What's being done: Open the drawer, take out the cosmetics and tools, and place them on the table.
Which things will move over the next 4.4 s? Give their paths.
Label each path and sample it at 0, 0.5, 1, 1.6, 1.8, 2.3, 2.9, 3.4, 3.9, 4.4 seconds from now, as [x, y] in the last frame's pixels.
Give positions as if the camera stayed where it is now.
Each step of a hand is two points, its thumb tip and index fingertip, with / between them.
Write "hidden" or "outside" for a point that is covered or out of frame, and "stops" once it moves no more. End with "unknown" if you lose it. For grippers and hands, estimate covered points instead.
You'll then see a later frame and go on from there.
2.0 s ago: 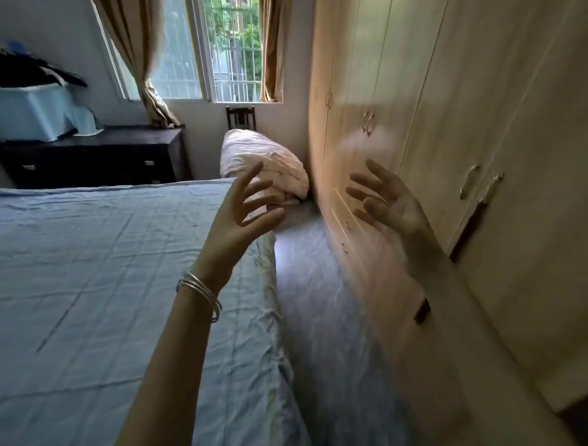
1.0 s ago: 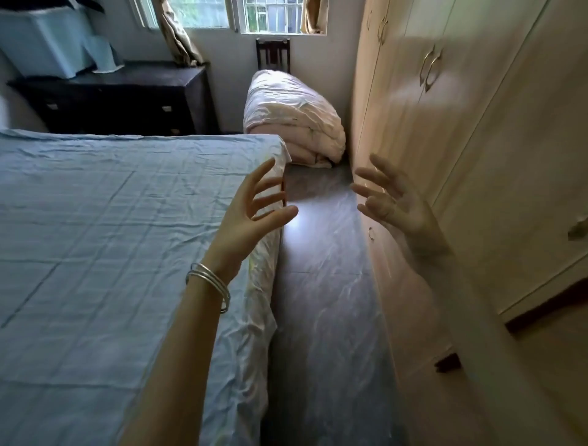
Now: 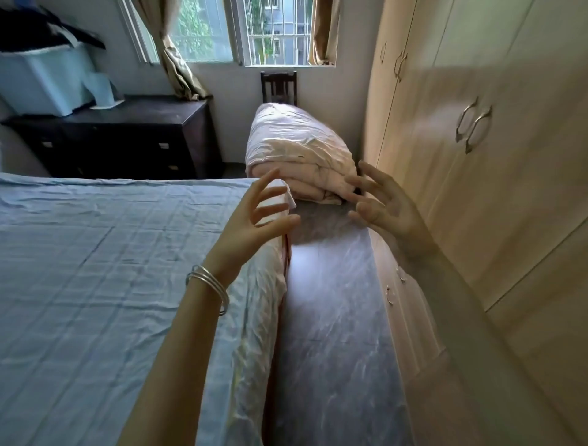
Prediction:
left hand: [302, 217]/[282, 168] [313, 155]/[299, 128] [329, 116]/[316, 102] [309, 87]/[300, 76] [306, 85]/[298, 75] [310, 78]/[299, 71] [297, 76]/[285, 72] [262, 67]/[249, 64] [244, 68]/[229, 66] [226, 72]/[211, 70]
right hand: [355, 206]/[355, 164] [347, 147]/[346, 124] [347, 122]/[346, 103] [322, 89]/[324, 77] [319, 85]/[319, 73] [319, 79]/[318, 69] [305, 79]/[300, 71] [269, 68]/[262, 60] [249, 68]/[239, 64] [230, 66]/[219, 66]

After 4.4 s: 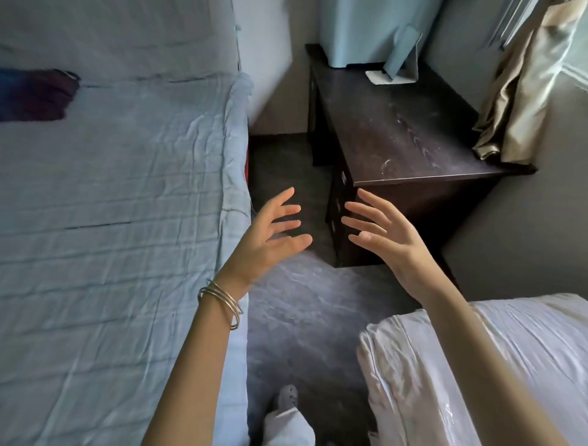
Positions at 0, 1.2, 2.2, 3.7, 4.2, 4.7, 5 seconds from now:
left hand: [310, 237]/[297, 188] [311, 82]/[308, 65] [308, 53]/[315, 42] [336, 76]/[354, 90] [317, 81]/[334, 94] [311, 109]/[329, 118] [309, 131]/[327, 137]
right hand: [356, 236]/[357, 191] [322, 76]/[328, 63] [313, 47]/[326, 48] [328, 87]/[338, 105] [313, 107]/[320, 117] [313, 137]/[322, 149] [322, 155]/[331, 166]

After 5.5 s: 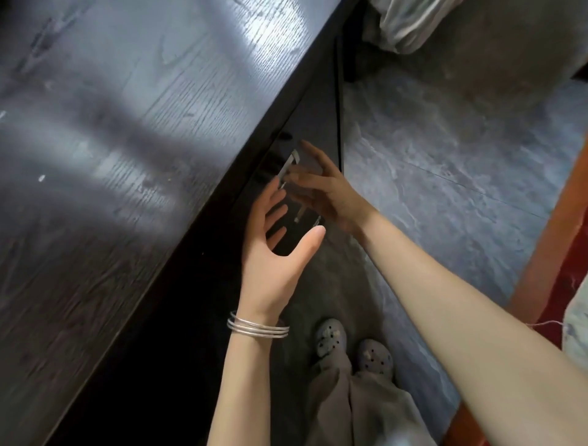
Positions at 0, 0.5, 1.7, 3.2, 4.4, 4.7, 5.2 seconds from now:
dark wooden desk drawer: [289, 167] [309, 178] [407, 222] [471, 253] stops
gold-lidded cream jar: hidden hidden [385, 173] [385, 173] [423, 194] [417, 190] [413, 175]
left hand: [327, 231]/[284, 175] [345, 233]/[297, 174] [397, 274]/[358, 211] [468, 258]/[427, 194] [432, 192]/[393, 155] [424, 179]/[385, 160] [440, 171]/[399, 143]
right hand: [289, 182]/[294, 146] [296, 192]/[310, 151] [377, 231]/[428, 188] [451, 247]/[488, 201] [462, 170]/[432, 147] [474, 158]/[443, 140] [474, 157]/[489, 111]

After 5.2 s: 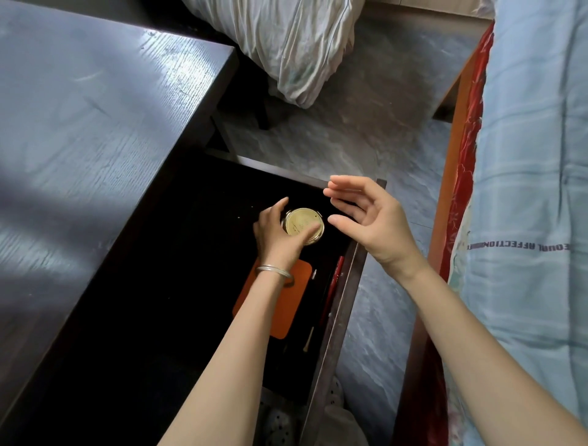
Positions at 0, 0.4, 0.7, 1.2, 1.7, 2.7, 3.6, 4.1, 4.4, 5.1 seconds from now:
gold-lidded cream jar: [303, 226] [305, 225] [305, 220] [214, 177] outside outside stops
orange rectangular box: [274, 297] [274, 297] [274, 297] [274, 297] [274, 297] [274, 297] [278, 283] [266, 268] [227, 267] outside
left hand: [320, 223]/[288, 200] [315, 243]/[308, 205] [322, 240]/[309, 202] [264, 214]/[214, 136] [59, 195]/outside [278, 316]/[214, 244] [296, 317]/[248, 259] [284, 323]/[209, 242] [231, 367]/[98, 229] outside
right hand: [328, 219]/[329, 185] [330, 227]/[338, 186] [333, 224]/[339, 181] [255, 219]/[264, 136] [45, 222]/[38, 118] [263, 301]/[265, 229] [294, 319]/[296, 259] [286, 323]/[286, 256] [238, 323]/[243, 211] outside

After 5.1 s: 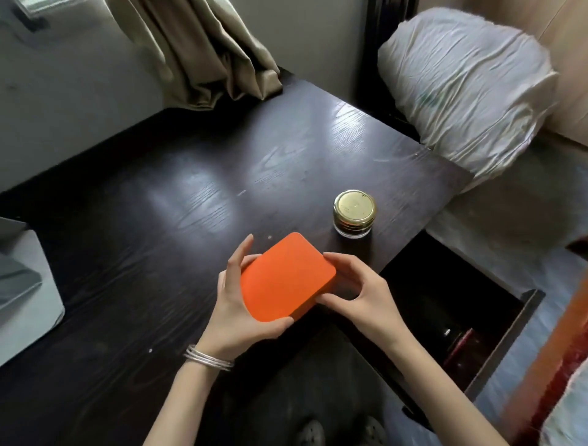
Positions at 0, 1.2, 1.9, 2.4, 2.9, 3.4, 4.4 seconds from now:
orange rectangular box: [287, 279] [247, 273] stops
black eyebrow pencil with clear cap: [479, 336] [479, 336] [479, 336] [456, 337] [470, 297] [326, 241] [323, 237]
left hand: [296, 326]/[255, 235] [403, 307]/[381, 255] [443, 348]/[430, 324] [429, 346]/[420, 320] [435, 312]/[428, 279] [316, 234]/[310, 216] [460, 339]/[457, 314]
right hand: [316, 301]/[322, 256] [419, 312]/[426, 265] [487, 362]/[502, 327] [484, 361]/[499, 327] [490, 316]/[503, 275] [398, 280]/[408, 235] [533, 343]/[528, 306]

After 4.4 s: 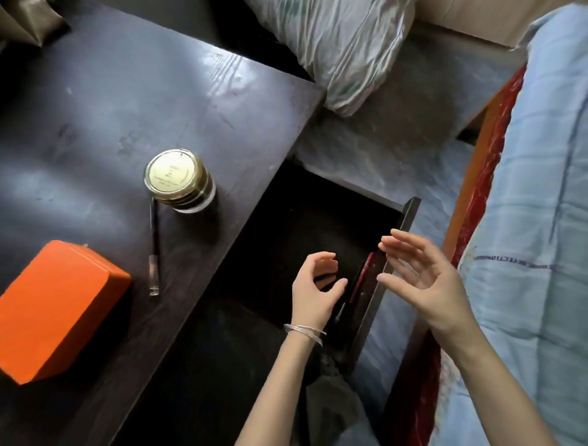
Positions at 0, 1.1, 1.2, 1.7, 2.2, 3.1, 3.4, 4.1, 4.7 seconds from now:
thin makeup brush with gold ferrule: [345, 303] [352, 285] [350, 283] [170, 277] outside outside stops
left hand: [346, 280]/[337, 257] [356, 276]/[347, 264] [353, 265]/[345, 253] [170, 227]/[154, 220] outside [92, 282]/[74, 272] [333, 264]/[330, 253] [362, 281]/[358, 273] [368, 267]/[365, 256]
right hand: [383, 280]/[385, 233] [384, 286]/[393, 252] [377, 283]/[386, 246] [206, 261]/[214, 194] outside [86, 339]/[98, 251] [332, 283]/[347, 228] [393, 278]/[405, 244] [391, 271]/[402, 235]

